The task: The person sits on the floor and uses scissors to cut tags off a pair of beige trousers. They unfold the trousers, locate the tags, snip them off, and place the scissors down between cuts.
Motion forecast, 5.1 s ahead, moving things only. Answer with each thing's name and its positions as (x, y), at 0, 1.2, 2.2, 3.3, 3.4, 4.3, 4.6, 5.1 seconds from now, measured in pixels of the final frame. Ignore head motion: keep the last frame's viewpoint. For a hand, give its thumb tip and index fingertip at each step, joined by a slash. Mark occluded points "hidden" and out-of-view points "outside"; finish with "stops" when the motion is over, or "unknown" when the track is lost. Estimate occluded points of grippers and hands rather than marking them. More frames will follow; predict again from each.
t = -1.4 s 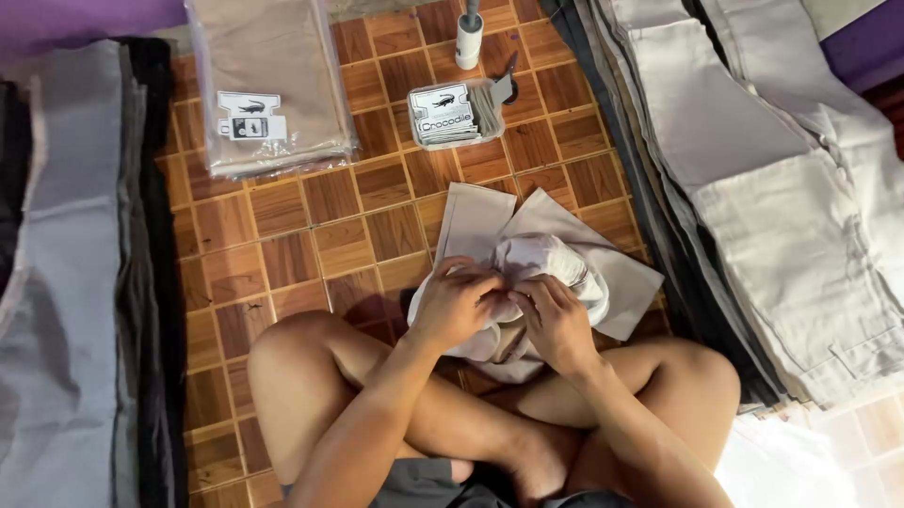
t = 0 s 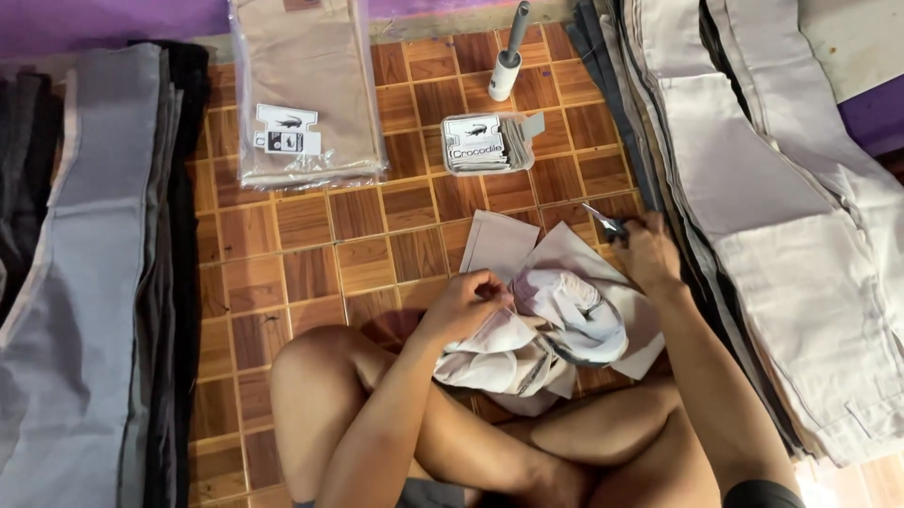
black-handled scissors: (609, 224) (543, 334) (615, 234) (554, 143) stops
left hand: (511, 304)/(506, 300) (502, 300)/(494, 297) (481, 293)/(461, 311) (496, 277)/(495, 265) (496, 278)/(478, 260) (485, 269)/(478, 279) (489, 269)/(491, 285) (540, 364)/(503, 244)
right hand: (612, 246)/(625, 234) (530, 348)/(560, 334) (619, 240)/(620, 227) (573, 319)/(560, 306) (589, 280)/(580, 261) (606, 302)/(608, 283) (543, 305)/(526, 295) (599, 279)/(585, 316)

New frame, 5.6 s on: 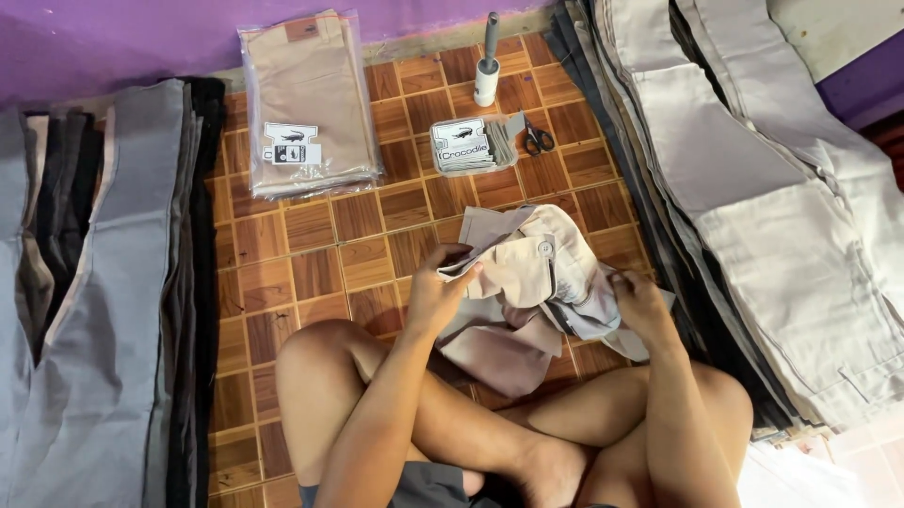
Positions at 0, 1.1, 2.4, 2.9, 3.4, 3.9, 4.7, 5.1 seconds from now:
beige trousers: (534, 294) (533, 293) (521, 288) (523, 295) (519, 298) (530, 290) (519, 298) (520, 308)
left hand: (493, 269)/(480, 252) (454, 251)/(434, 244) (454, 252)/(452, 272) (485, 272)/(477, 271) (468, 257)/(463, 260) (461, 259)/(465, 268) (460, 272)/(447, 288) (514, 315)/(489, 227)
right hand: (636, 254)/(629, 258) (606, 253)/(623, 224) (595, 274)/(600, 281) (565, 288)/(556, 279) (610, 243)/(581, 252) (602, 249)/(595, 257) (596, 252)/(605, 256) (526, 309)/(517, 292)

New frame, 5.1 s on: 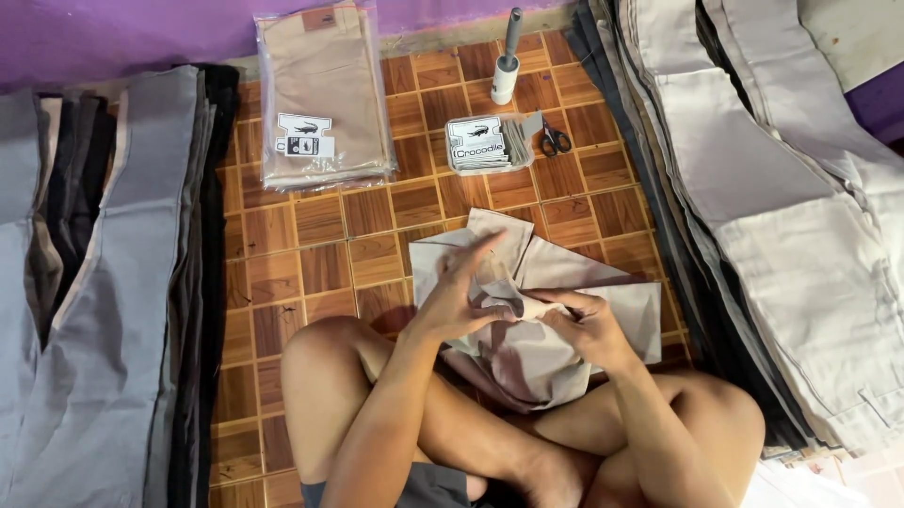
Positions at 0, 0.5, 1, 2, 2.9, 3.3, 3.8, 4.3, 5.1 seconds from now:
beige trousers: (530, 313) (521, 307) (517, 302) (500, 272) (479, 239) (479, 254) (470, 239) (462, 246) (451, 249)
left hand: (524, 320)/(502, 229) (467, 254)/(448, 282) (466, 252)/(451, 273) (429, 236)/(414, 227) (465, 299)/(451, 273) (407, 287)/(407, 266) (486, 292)/(508, 269) (410, 270)/(400, 278) (548, 349)/(523, 249)
right hand: (536, 313)/(527, 297) (576, 316)/(576, 298) (594, 264)/(610, 259) (583, 289)/(586, 264) (569, 356)/(571, 295) (651, 253)/(639, 249) (561, 311)/(593, 281) (696, 245)/(661, 265) (586, 274)/(576, 286)

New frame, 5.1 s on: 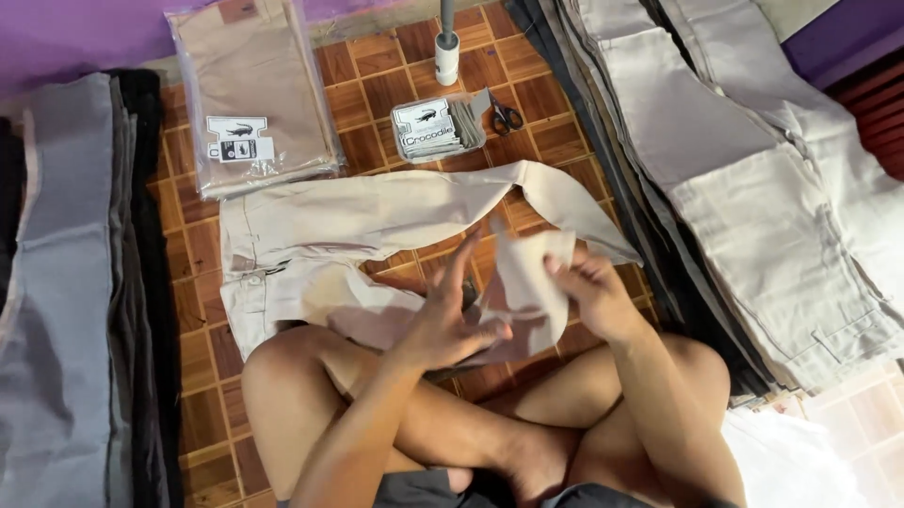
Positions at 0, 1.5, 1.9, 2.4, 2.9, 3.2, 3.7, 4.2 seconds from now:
beige trousers: (403, 247) (396, 267) (394, 264) (388, 266) (384, 264) (381, 263) stops
left hand: (510, 338)/(475, 238) (504, 288)/(493, 275) (469, 266)/(474, 269) (443, 263)/(451, 264) (499, 282)/(482, 295) (496, 295)/(488, 308) (489, 291)/(486, 296) (468, 266)/(459, 280)
right hand: (542, 256)/(534, 268) (533, 263)/(531, 285) (544, 259)/(540, 280) (565, 244)/(553, 243) (496, 295)/(500, 286) (496, 305)/(496, 297) (502, 291)/(503, 289) (495, 279)/(491, 280)

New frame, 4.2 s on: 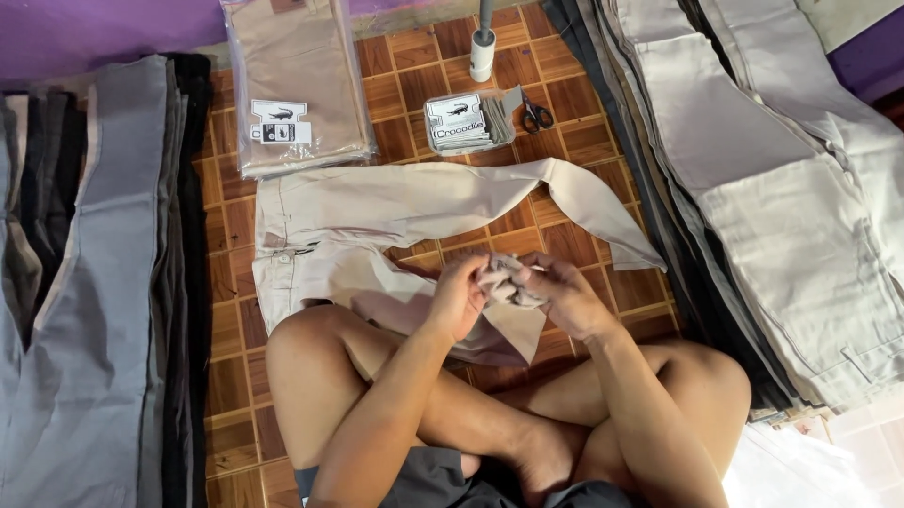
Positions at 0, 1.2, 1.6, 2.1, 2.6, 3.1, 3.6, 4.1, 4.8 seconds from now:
black-handled scissors: (534, 113) (534, 113) (534, 113) (534, 113) (534, 113) (534, 113) (534, 113) (534, 113) (541, 131)
beige trousers: (403, 243) (402, 247) (402, 247) (398, 247) (395, 245) (399, 244) (399, 244) (382, 241) (384, 230)
left hand: (491, 253)/(481, 267) (478, 264)/(480, 237) (514, 293)/(517, 305) (476, 265)/(487, 259) (491, 265)/(481, 228) (505, 271)/(463, 221) (475, 250)/(438, 218) (509, 289)/(510, 290) (479, 243)/(477, 245)
right hand: (517, 268)/(513, 269) (549, 261)/(533, 246) (514, 313)/(517, 326) (535, 293)/(513, 286) (526, 269)/(521, 261) (512, 274)/(511, 265) (523, 271)/(523, 271) (538, 267)/(533, 275) (543, 138)/(553, 137)

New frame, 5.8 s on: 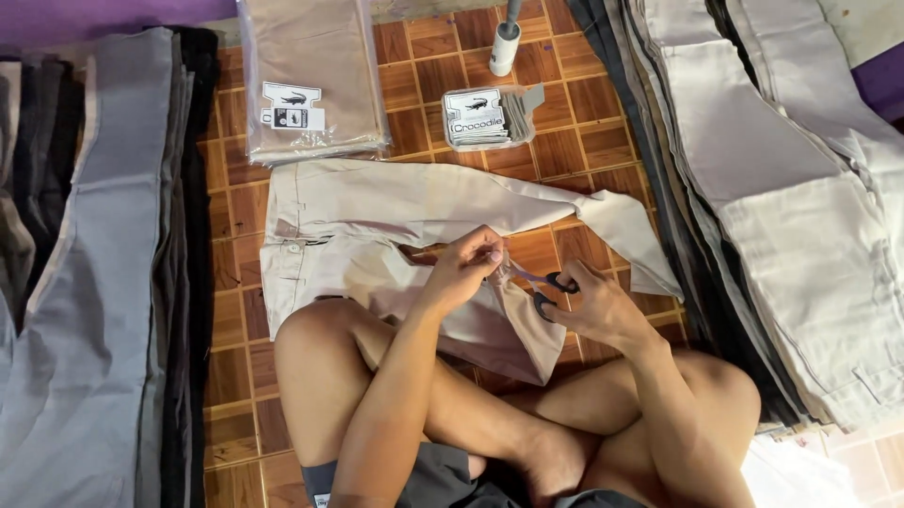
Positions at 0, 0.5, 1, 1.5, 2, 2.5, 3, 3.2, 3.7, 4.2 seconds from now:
black-handled scissors: (541, 282) (544, 277) (576, 264) (559, 282) (546, 291) (540, 288) (541, 289) (538, 290) (578, 258) (585, 165)
left hand: (502, 258)/(504, 256) (491, 245)/(493, 248) (499, 299)/(524, 286) (518, 266)/(516, 262) (520, 272)/(525, 266) (517, 267)/(519, 260) (512, 269)/(517, 261) (511, 269)/(516, 260) (514, 262)/(511, 244) (496, 240)/(502, 241)
right hand: (544, 307)/(565, 287) (550, 295)/(564, 280) (578, 282)/(584, 273) (557, 306)/(559, 293) (541, 315)/(549, 279) (544, 318)/(550, 279) (542, 313)/(551, 285) (540, 313)/(545, 287) (561, 261)/(562, 255) (591, 171)/(594, 183)

